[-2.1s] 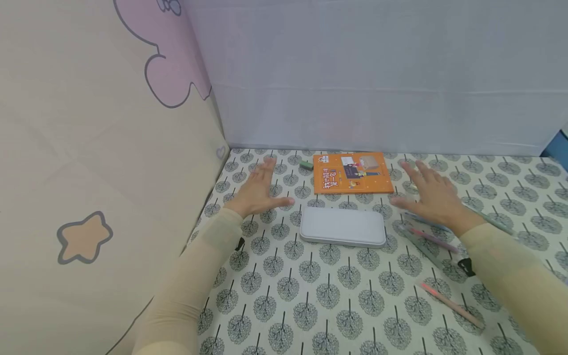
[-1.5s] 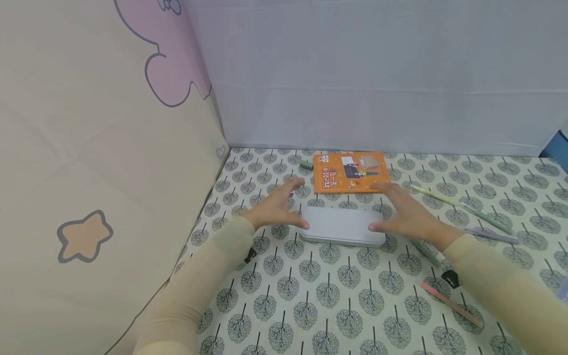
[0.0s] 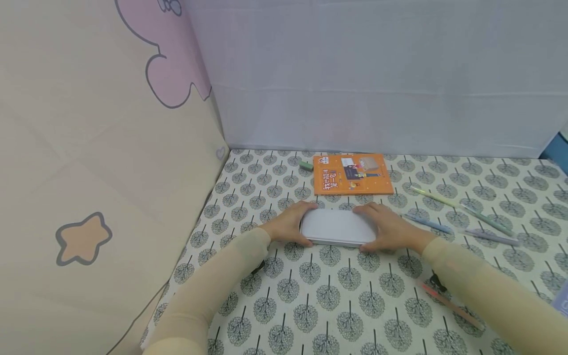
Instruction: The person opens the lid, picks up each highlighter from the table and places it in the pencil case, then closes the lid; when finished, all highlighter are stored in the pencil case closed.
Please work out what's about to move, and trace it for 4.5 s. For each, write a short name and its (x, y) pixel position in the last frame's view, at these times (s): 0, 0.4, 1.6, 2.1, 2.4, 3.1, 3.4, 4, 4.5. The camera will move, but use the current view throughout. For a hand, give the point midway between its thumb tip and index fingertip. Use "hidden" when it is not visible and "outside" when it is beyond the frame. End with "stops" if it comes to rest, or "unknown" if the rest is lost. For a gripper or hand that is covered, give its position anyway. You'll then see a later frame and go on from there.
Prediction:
left hand: (314, 225) (314, 225) (311, 221) (307, 215) stops
right hand: (355, 229) (355, 228) (369, 209) (373, 188) (371, 183) (372, 182) (372, 181) (392, 178) (411, 178)

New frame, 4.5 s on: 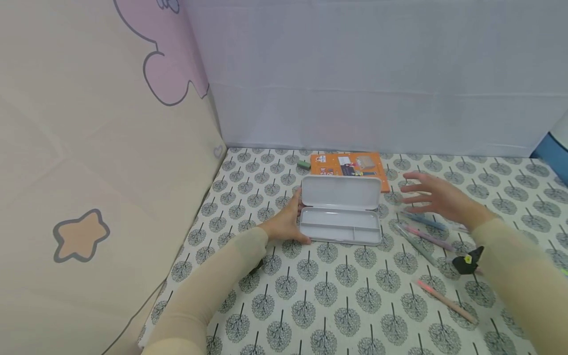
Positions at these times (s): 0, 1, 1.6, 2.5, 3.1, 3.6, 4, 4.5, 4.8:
yellow highlighter: (428, 193) (428, 193) (428, 193) (422, 195) (421, 190) (417, 190) (390, 194) (358, 203) (344, 212)
right hand: (407, 177) (427, 178) (421, 189) (421, 198) (421, 193) (415, 192) (391, 195) (357, 205) (345, 214)

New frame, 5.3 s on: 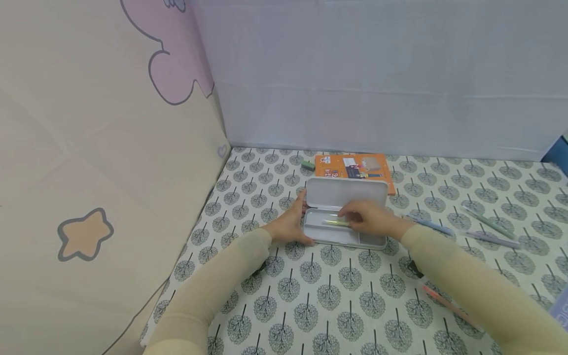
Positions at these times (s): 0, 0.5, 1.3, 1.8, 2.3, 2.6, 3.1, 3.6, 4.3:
pink and lilac highlighter: (432, 240) (432, 240) (432, 240) (432, 240) (431, 241) (432, 240) (422, 228) (391, 217) (356, 219)
right hand: (342, 222) (353, 220) (393, 218) (416, 229) (427, 240) (426, 239) (416, 228) (388, 219) (355, 221)

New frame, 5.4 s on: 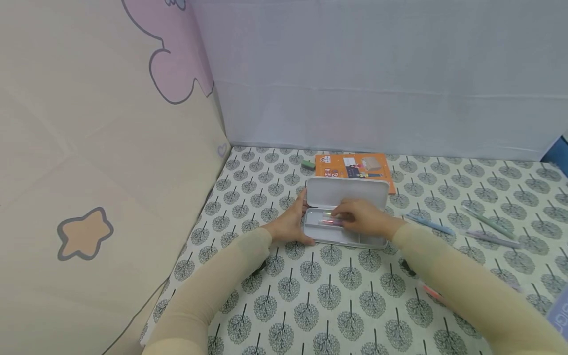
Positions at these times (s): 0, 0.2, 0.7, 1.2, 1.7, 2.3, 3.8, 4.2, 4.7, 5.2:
blue highlighter: (431, 224) (431, 224) (431, 224) (431, 224) (431, 224) (426, 222) (408, 213) (382, 210) (357, 212) (340, 220)
right hand: (334, 222) (339, 222) (362, 221) (388, 219) (407, 217) (420, 221) (398, 213) (378, 212) (352, 216) (338, 220)

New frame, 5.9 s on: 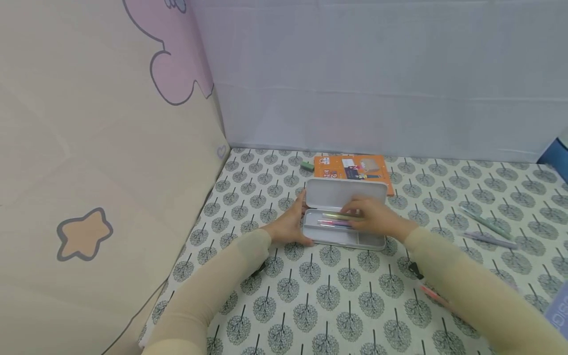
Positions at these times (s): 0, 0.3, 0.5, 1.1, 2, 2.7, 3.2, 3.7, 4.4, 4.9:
grey-purple highlighter: (490, 240) (490, 240) (490, 240) (490, 240) (490, 240) (490, 240) (485, 236) (461, 237) (411, 215) (381, 211)
right hand: (343, 221) (352, 220) (361, 220) (388, 220) (432, 228) (463, 235) (469, 238) (449, 237) (398, 218) (370, 215)

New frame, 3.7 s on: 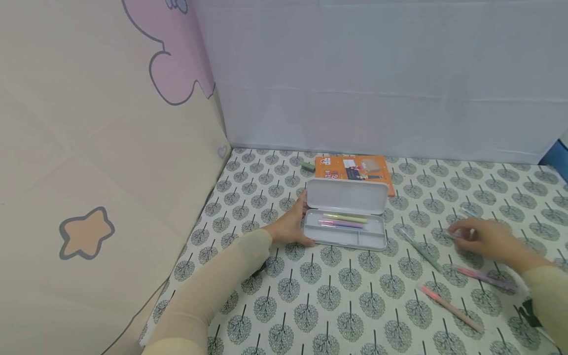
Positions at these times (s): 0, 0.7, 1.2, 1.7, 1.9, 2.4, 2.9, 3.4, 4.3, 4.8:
grey-purple highlighter: (462, 238) (412, 215) (382, 211) (357, 212) (349, 214) (342, 218) (346, 221) stops
right hand: (450, 238) (399, 219) (371, 216) (346, 217) (339, 218) (331, 217) (336, 217) (353, 216) (407, 214) (439, 214)

